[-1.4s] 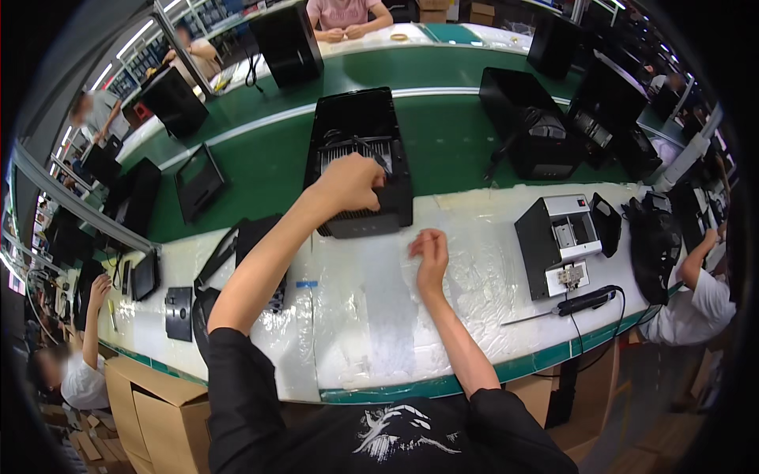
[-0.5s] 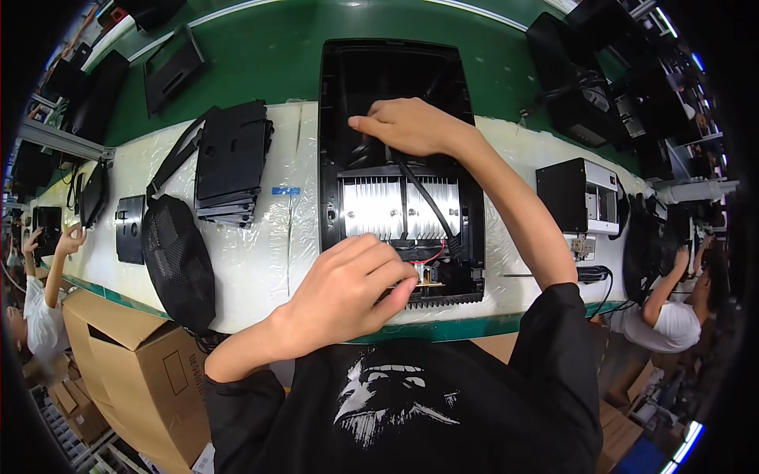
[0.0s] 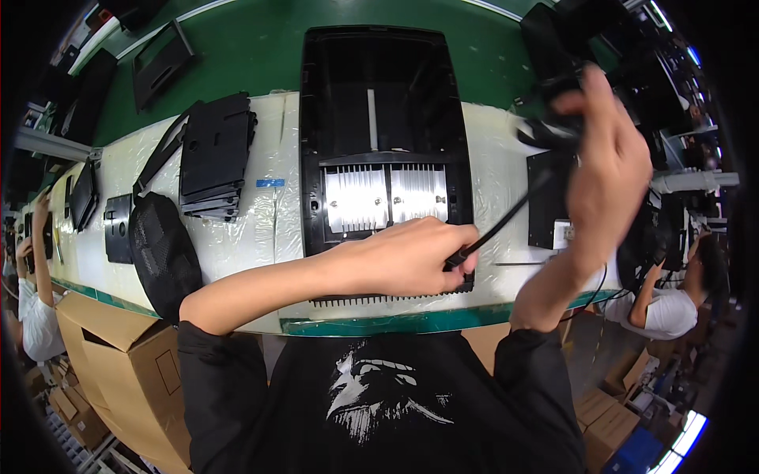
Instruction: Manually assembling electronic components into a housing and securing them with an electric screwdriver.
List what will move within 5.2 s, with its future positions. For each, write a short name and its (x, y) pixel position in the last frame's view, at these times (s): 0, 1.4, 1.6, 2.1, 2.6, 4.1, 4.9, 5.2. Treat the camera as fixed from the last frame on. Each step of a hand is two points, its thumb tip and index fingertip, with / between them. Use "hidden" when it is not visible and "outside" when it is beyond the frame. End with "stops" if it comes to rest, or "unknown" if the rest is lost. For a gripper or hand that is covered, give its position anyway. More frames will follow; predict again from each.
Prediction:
black plastic housing with heat sinks: (384, 166) (381, 167) (381, 166) (387, 161) (381, 178) (390, 194) stops
black power cord: (548, 148) (478, 300) (476, 303) (472, 300) (478, 316) stops
black plastic divider panel: (216, 148) (216, 148) (216, 148) (216, 148) (216, 148) (453, 171) (409, 163) (403, 171)
left hand: (463, 274)/(462, 259) (443, 279)/(442, 262) (438, 279)/(439, 263) (430, 265)/(435, 251) (340, 263)/(299, 200) (371, 219)/(401, 151) (301, 169)/(305, 150) (298, 172)/(305, 160)
right hand: (587, 85)/(568, 110) (469, 273)/(478, 270) (469, 277)/(476, 272) (469, 267)/(468, 249) (467, 264)/(468, 234) (493, 235)/(511, 195) (452, 180)/(482, 134) (457, 184)/(484, 137)

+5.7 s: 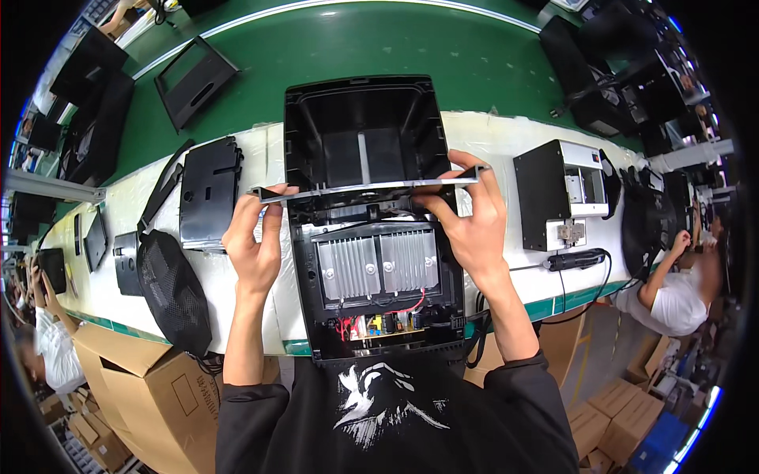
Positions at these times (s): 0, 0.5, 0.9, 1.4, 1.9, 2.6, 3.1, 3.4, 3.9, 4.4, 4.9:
black plastic housing with heat sinks: (372, 219) (372, 219) (372, 219) (372, 219) (372, 219) (372, 219) (372, 219) (362, 209) (370, 207) (392, 201) (395, 204)
black plastic divider panel: (370, 193) (366, 193) (367, 200) (374, 194) (374, 194) (382, 199) (400, 186) stops
black electric screwdriver: (575, 260) (575, 260) (575, 260) (575, 260) (575, 260) (571, 262) (639, 318) (654, 343) (667, 280) (676, 237) (621, 418)
left hand: (276, 204)/(279, 192) (270, 208)/(274, 192) (271, 209)/(268, 186) (350, 209)/(370, 185) (355, 209)/(377, 190) (353, 217)/(375, 196) (302, 256)/(289, 212) (307, 303)/(279, 236) (313, 306)/(280, 237) (336, 282)/(315, 208) (338, 283)/(316, 207)
right hand: (430, 196)/(445, 183) (429, 196)/(448, 181) (419, 199)/(471, 138) (421, 194)/(420, 184) (411, 200)/(414, 185) (584, 246)/(582, 268) (661, 326)/(658, 310) (669, 394)/(692, 347) (696, 326)/(686, 263) (705, 231)/(693, 187) outside/(624, 457)

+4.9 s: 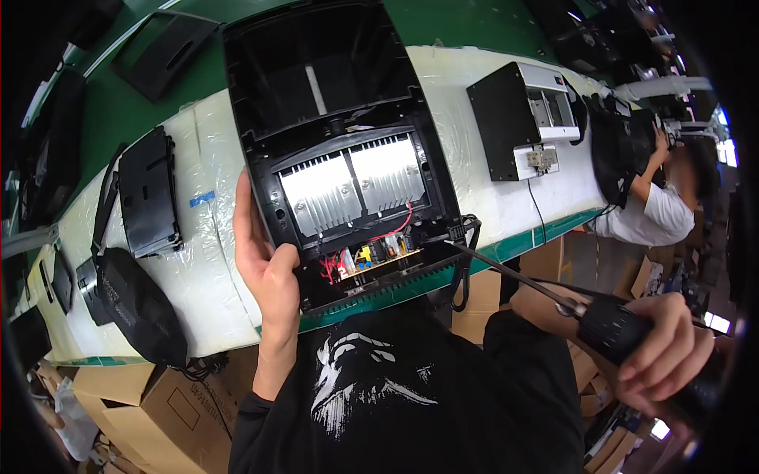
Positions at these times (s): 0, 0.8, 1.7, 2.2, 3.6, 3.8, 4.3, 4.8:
black plastic housing with heat sinks: (339, 154) hidden (340, 160) (339, 158) (339, 152) (337, 156) (353, 154) (360, 152)
black electric screwdriver: (640, 350) (594, 318) (565, 299) (585, 291) (648, 123) (686, 221) (615, 291) (441, 378)
right hand: (669, 421)/(653, 393) (607, 431)/(694, 275) (585, 397)/(642, 257) (620, 395)/(681, 233) (681, 120)/(655, 101) unknown

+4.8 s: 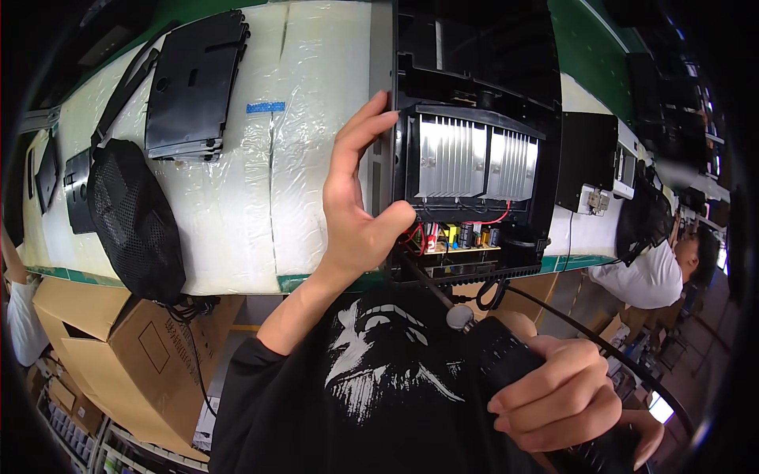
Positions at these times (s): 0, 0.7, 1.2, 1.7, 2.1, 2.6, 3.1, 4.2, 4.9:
black plastic housing with heat sinks: (468, 128) (468, 125) (452, 116) (469, 114) (462, 140) (481, 173) (443, 191) (437, 179) (429, 177)
black electric screwdriver: (534, 385) (503, 378) (489, 378) (609, 386) (657, 355) (658, 318) (691, 246) (650, 379) (641, 284)
left hand: (399, 203)/(386, 111) (406, 197)/(402, 119) (410, 202)/(406, 130) (391, 179)/(389, 87) (376, 37)/(455, 39) (517, 71)/(534, 100) (515, 129)/(519, 160) (364, 284)/(325, 184) (361, 297)/(319, 194)
right hand: (506, 431)/(541, 436) (577, 449)/(482, 429) (529, 455)/(458, 403) (628, 471)/(691, 378) (653, 413)/(680, 368) (658, 360)/(680, 317) (708, 275)/(707, 231) (646, 440)/(654, 433) (641, 338)/(691, 299)

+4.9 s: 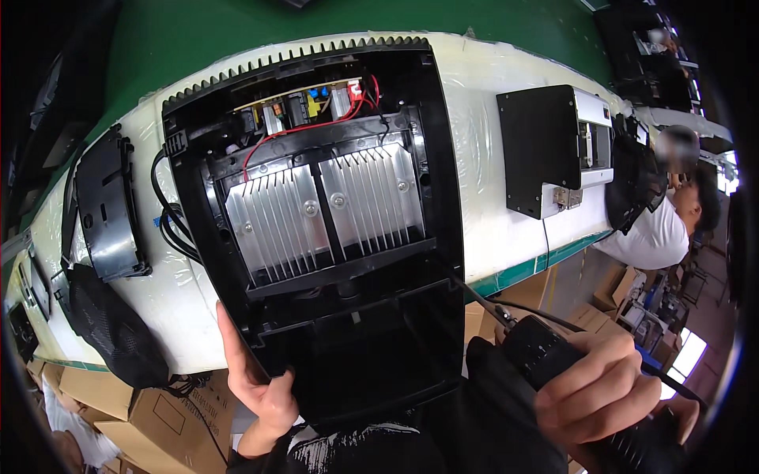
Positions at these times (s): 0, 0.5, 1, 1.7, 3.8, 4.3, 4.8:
black plastic housing with heat sinks: (332, 243) (334, 242) (333, 242) (333, 246) (360, 263) (333, 275) (341, 268)
black electric screwdriver: (581, 391) (577, 385) (569, 381) (574, 385) hidden (615, 462) (505, 449)
left hand: (286, 379)/(220, 303) (284, 374)/(221, 300) (288, 378)/(223, 300) (283, 375)/(220, 297) (293, 354)/(250, 265) (298, 350)/(260, 269) (300, 350)/(264, 270)
right hand: (556, 466)/(653, 426) (560, 432)/(574, 416) (546, 417)/(561, 406) (605, 446)/(641, 405) unknown

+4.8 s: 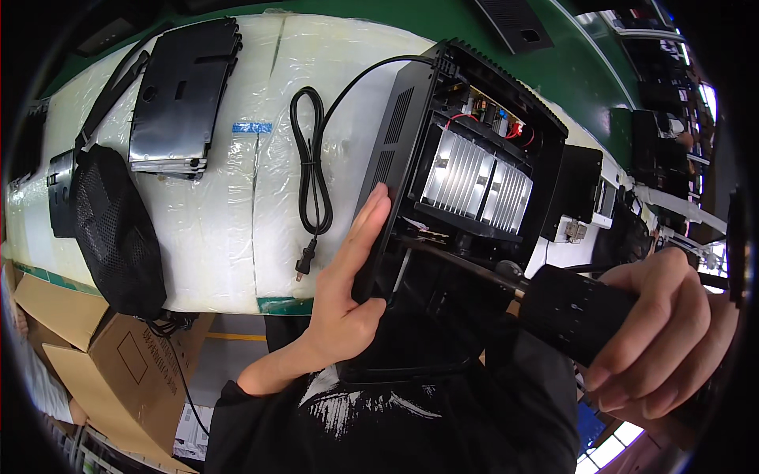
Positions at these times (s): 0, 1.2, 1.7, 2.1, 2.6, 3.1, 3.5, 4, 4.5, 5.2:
black plastic housing with heat sinks: (454, 219) (423, 215) (421, 220) (457, 225) (474, 188) (458, 175) (454, 173) (468, 183) (453, 182) (452, 192)
black electric screwdriver: (599, 322) (507, 343) (493, 350) (642, 373) (623, 364) (615, 359) (649, 303) (661, 281) (592, 410) (590, 384)
left hand: (368, 295)/(389, 200) (374, 295)/(396, 203) (377, 292)/(394, 200) (385, 299)/(399, 221) (385, 251)/(403, 163) (373, 243)/(384, 154) (367, 238)/(381, 147) (381, 238)/(398, 155) (367, 232)/(382, 153) (374, 233)/(385, 155)
right hand: (640, 388)/(661, 373) (488, 408)/(504, 400) (516, 407)/(539, 405) (644, 462)/(659, 426) (615, 413)/(650, 373) (609, 409)/(645, 369) (663, 348)/(663, 289) (687, 291)/(680, 260) (622, 452)/(642, 432) (596, 411)/(590, 387)

